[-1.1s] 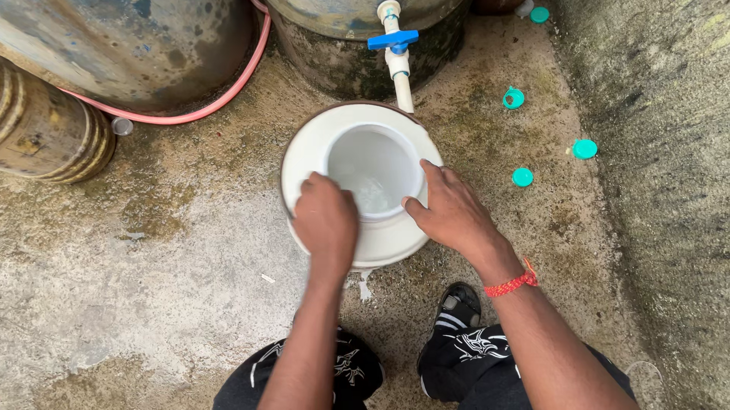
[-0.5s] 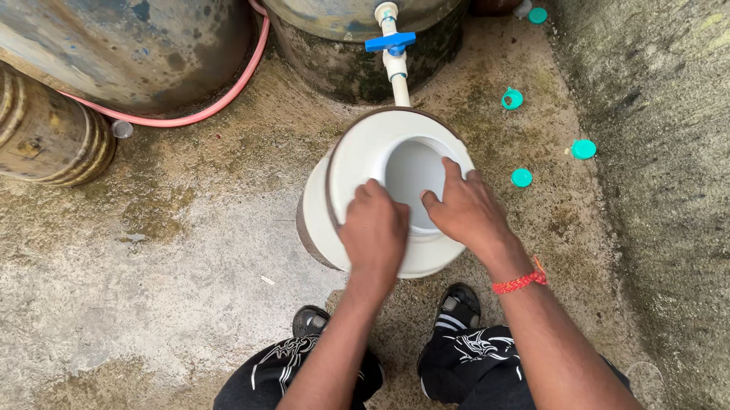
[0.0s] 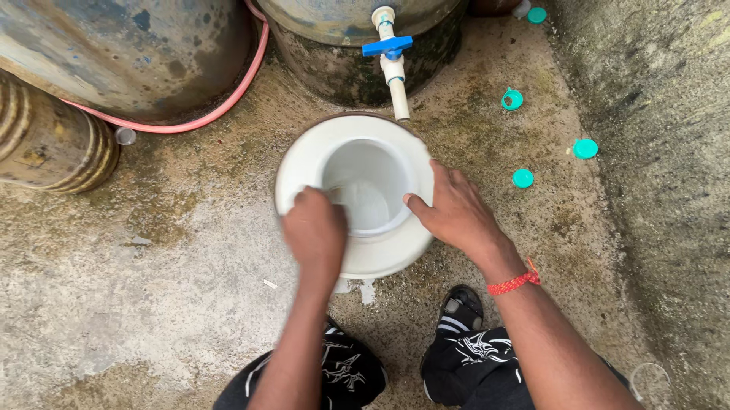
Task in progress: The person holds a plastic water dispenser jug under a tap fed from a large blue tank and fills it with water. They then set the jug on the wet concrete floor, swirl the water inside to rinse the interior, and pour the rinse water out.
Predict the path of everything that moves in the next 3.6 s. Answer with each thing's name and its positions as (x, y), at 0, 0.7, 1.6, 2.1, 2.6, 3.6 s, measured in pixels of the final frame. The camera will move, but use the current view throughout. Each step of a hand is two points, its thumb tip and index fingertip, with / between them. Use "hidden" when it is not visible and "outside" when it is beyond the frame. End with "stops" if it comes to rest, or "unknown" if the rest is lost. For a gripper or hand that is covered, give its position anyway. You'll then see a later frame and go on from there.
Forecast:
white plastic water dispenser jug: (357, 196) (323, 210) (352, 204) (365, 205) (370, 200) (342, 231)
left hand: (328, 206)/(320, 204) (319, 176)/(269, 175) (353, 161)/(316, 167) (370, 168)/(338, 163) (356, 165)/(331, 156) (287, 157)/(277, 172)
right hand: (410, 202)/(439, 160) (368, 219)/(392, 169) (383, 187)/(419, 144) (383, 193)/(405, 150) (389, 186)/(425, 143) (330, 287)/(355, 267)

